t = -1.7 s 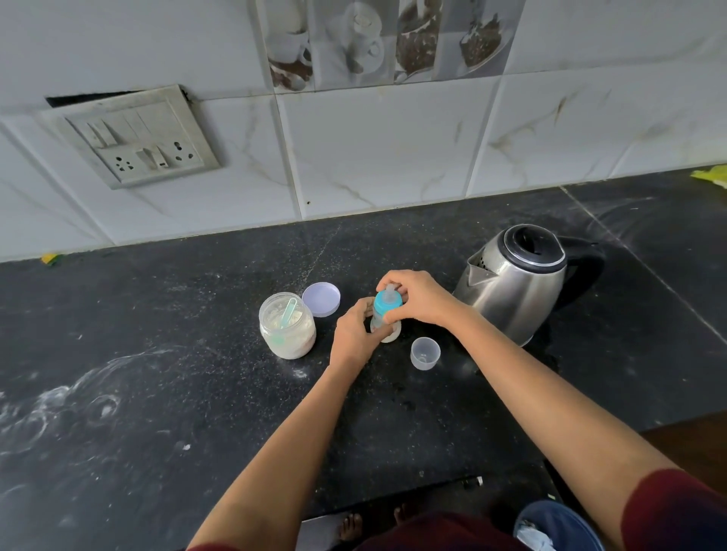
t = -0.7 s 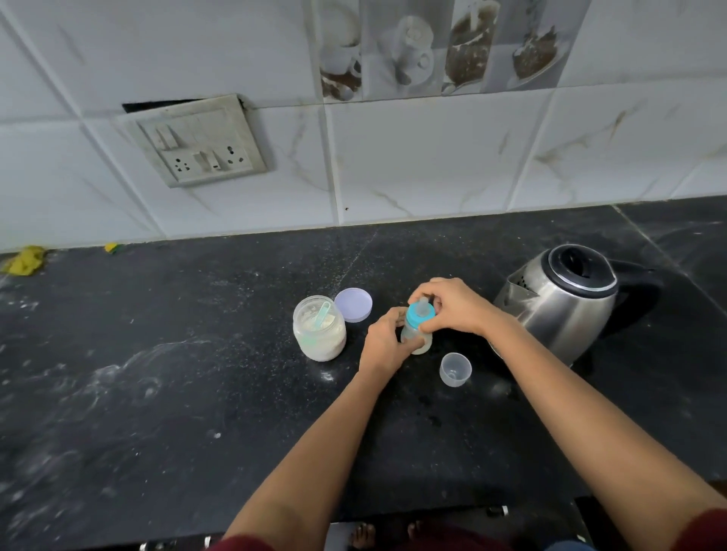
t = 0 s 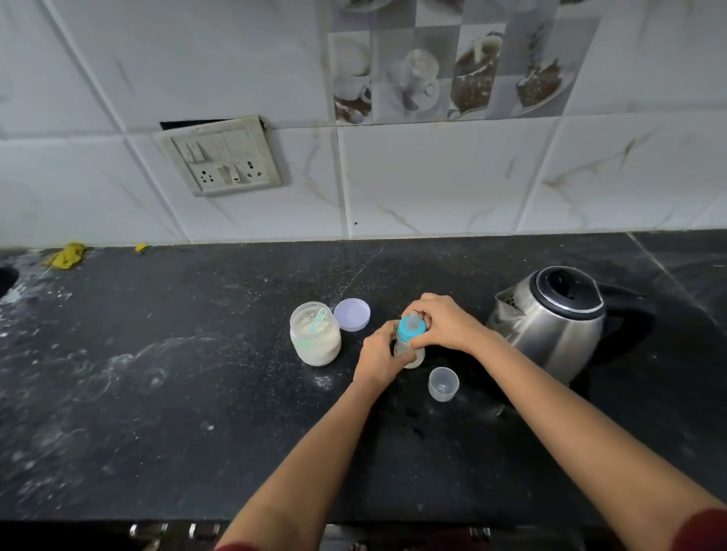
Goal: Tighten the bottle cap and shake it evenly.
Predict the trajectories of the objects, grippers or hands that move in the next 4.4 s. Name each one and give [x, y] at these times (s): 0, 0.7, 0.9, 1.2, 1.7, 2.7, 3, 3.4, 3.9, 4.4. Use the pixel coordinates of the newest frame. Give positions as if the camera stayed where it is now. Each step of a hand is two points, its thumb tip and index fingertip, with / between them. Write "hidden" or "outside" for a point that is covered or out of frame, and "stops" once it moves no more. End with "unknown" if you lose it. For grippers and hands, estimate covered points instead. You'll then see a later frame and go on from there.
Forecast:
clear plastic bottle cap: [443, 384] [443, 384] [436, 383] [442, 316] [415, 315] [413, 320] [414, 319] [414, 319] [413, 318] [430, 312]
left hand: [417, 355]/[404, 325] [415, 359]/[402, 327] [414, 359]/[401, 327] [415, 360]/[403, 329] [414, 360]/[404, 329] [419, 354]/[405, 330] [419, 366]/[402, 327] [348, 317]/[343, 302] [348, 336]/[344, 323] [351, 361]/[346, 348]
right hand: [413, 347]/[403, 322] [414, 366]/[442, 326] [429, 407]/[435, 371] [430, 327]/[439, 309] [417, 332]/[404, 299] [406, 341]/[409, 305] [401, 347]/[410, 293] [382, 293]/[375, 271] [390, 333]/[418, 291] [406, 336]/[443, 297]

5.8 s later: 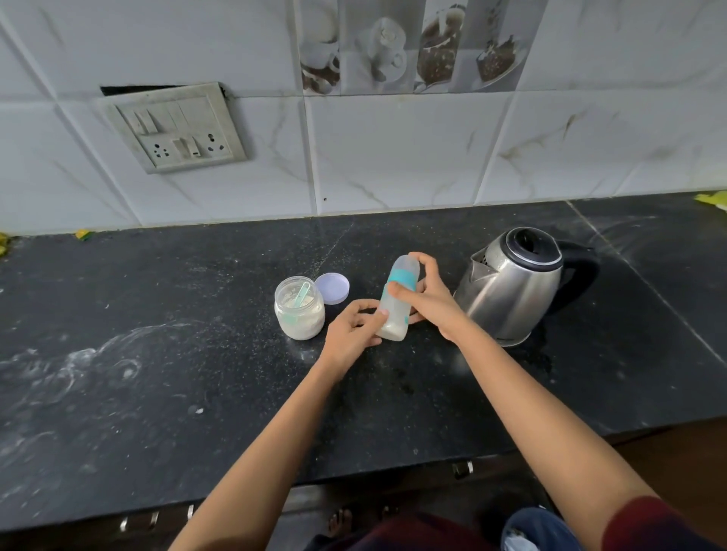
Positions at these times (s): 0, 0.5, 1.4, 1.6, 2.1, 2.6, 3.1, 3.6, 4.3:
baby bottle with milk: [395, 309] [400, 285] [401, 285] [402, 286] [402, 283] [405, 278] [399, 293] [404, 284] [404, 288]
blue bottle collar with nipple: [402, 279] [417, 261] [408, 254] [407, 256] [411, 253] [424, 252] [410, 266] [420, 259] [412, 259]
clear plastic bottle cap: [407, 266] [423, 251] [412, 241] [408, 242] [414, 239] [431, 244] [415, 255] [426, 250] [416, 245]
left hand: [383, 308]/[381, 305] [371, 294]/[380, 295] [352, 293]/[359, 295] [357, 292]/[363, 294] [357, 291]/[364, 293] [361, 294]/[371, 299] [383, 295]/[388, 305] [350, 288]/[364, 294] [355, 288]/[370, 295]
right hand: [386, 286]/[406, 255] [407, 266]/[426, 246] [404, 261]/[415, 237] [403, 263]/[413, 236] [405, 261]/[417, 235] [414, 262]/[428, 239] [404, 272]/[419, 251] [410, 265]/[424, 253] [405, 267]/[416, 243]

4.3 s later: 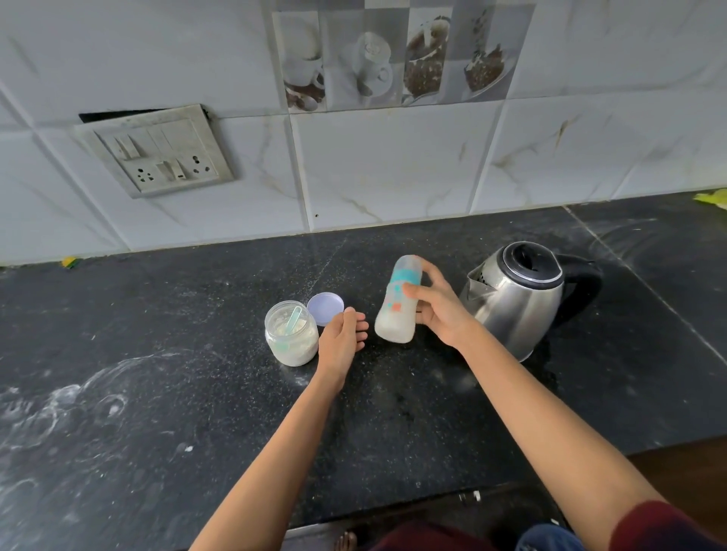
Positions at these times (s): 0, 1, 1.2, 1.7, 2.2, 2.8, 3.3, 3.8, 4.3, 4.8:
blue bottle collar with nipple: [406, 278] [396, 284] [395, 292] [420, 278] [411, 276] [402, 288] [402, 282] [408, 280] [404, 287] [422, 272]
clear plastic bottle cap: [409, 264] [400, 270] [397, 277] [427, 270] [417, 265] [406, 277] [405, 271] [412, 267] [409, 274] [428, 265]
left hand: [347, 311]/[364, 317] [376, 309]/[389, 319] [383, 317]/[383, 325] [343, 308]/[362, 312] [351, 311]/[370, 322] [367, 313]/[380, 322] [350, 316]/[365, 324] [360, 314]/[381, 329] [379, 315]/[386, 324] [350, 313]/[364, 321]
right hand: [399, 288]/[410, 261] [395, 299]/[399, 264] [383, 303]/[404, 266] [409, 288]/[424, 267] [405, 292]/[416, 262] [392, 297]/[415, 273] [400, 292]/[408, 268] [407, 292]/[416, 264] [390, 290]/[414, 266] [411, 277]/[423, 262]

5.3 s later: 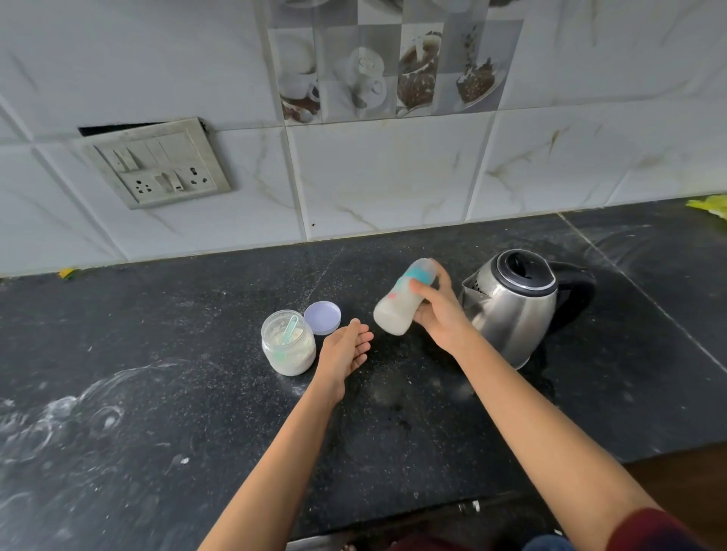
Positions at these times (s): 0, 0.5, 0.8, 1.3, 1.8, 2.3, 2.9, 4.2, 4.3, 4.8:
baby bottle with milk: [400, 306] [399, 308] [399, 318] [395, 321] [397, 321] [398, 317] [399, 305] [399, 308] [395, 311] [381, 314]
blue bottle collar with nipple: [418, 277] [417, 279] [406, 287] [401, 290] [402, 288] [403, 284] [417, 277] [409, 277] [405, 281] [392, 285]
clear plastic bottle cap: [425, 267] [424, 268] [410, 273] [404, 275] [406, 274] [405, 270] [423, 266] [414, 265] [409, 267] [397, 273]
right hand: [406, 286]/[421, 263] [404, 290]/[419, 264] [398, 296]/[409, 264] [393, 299]/[404, 265] [398, 297]/[407, 267] [396, 293]/[406, 261] [404, 288]/[419, 261] [402, 287]/[411, 260] [399, 289]/[406, 261] [389, 290]/[400, 264]

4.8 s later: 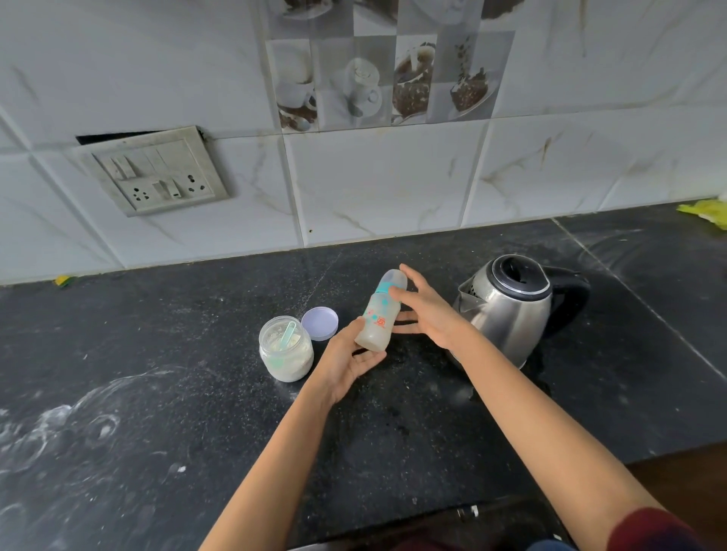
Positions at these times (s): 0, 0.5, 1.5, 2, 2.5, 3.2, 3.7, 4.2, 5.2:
baby bottle with milk: [378, 319] [394, 317] [392, 318] [391, 318] [391, 325] [391, 328] [392, 321] [391, 327] [396, 312]
blue bottle collar with nipple: [389, 291] [403, 289] [397, 286] [397, 287] [393, 293] [395, 295] [402, 291] [399, 295] [410, 284]
clear plastic bottle cap: [394, 278] [407, 279] [399, 271] [400, 274] [394, 279] [396, 282] [406, 279] [402, 283] [416, 274]
left hand: [365, 322]/[374, 326] [339, 310]/[360, 317] [347, 320]/[364, 328] [348, 317]/[365, 326] [348, 317]/[364, 326] [348, 320]/[363, 328] [355, 320]/[374, 336] [383, 331]/[382, 334] [350, 321]/[361, 329]
right hand: [386, 295]/[397, 269] [395, 296]/[405, 277] [393, 296]/[398, 266] [393, 296]/[398, 270] [389, 301]/[392, 275] [393, 303]/[395, 279] [398, 298]/[402, 277] [387, 302]/[404, 277] [402, 293]/[411, 274]

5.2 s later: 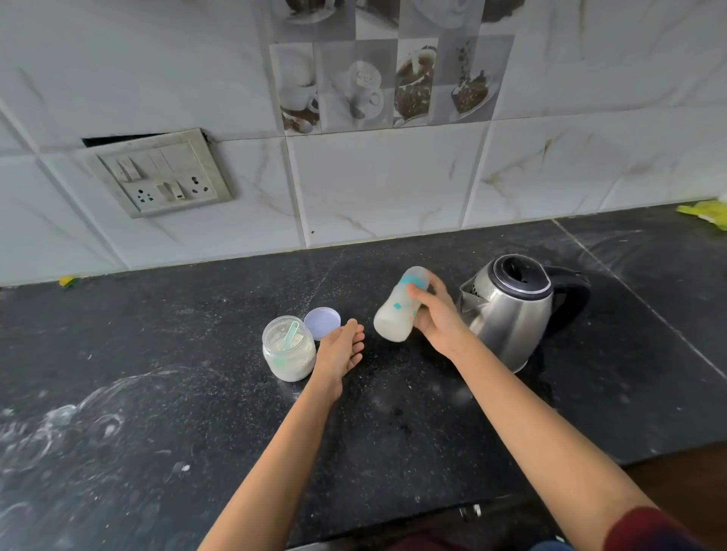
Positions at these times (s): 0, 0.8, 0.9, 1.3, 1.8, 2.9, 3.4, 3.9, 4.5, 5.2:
baby bottle with milk: [399, 311] [400, 308] [400, 326] [398, 318] [396, 322] [399, 315] [397, 316] [398, 318] [402, 315] [397, 327]
blue bottle collar with nipple: [412, 284] [415, 280] [399, 293] [413, 290] [405, 292] [406, 283] [404, 282] [406, 284] [414, 282] [400, 294]
clear plastic bottle cap: [418, 274] [420, 271] [399, 279] [419, 278] [410, 282] [409, 270] [406, 270] [409, 269] [418, 268] [403, 277]
left hand: [353, 321]/[364, 329] [356, 319]/[368, 327] [356, 319]/[368, 327] [359, 321]/[369, 329] [364, 325]/[381, 340] [354, 326]/[370, 337] stops
right hand: [404, 293]/[413, 274] [407, 291]/[417, 270] [399, 301]/[402, 276] [405, 299]/[415, 277] [404, 298]/[406, 282] [408, 292]/[411, 270] [404, 295]/[409, 266] [405, 298]/[411, 265] [409, 300]/[419, 267] [401, 309]/[405, 271]

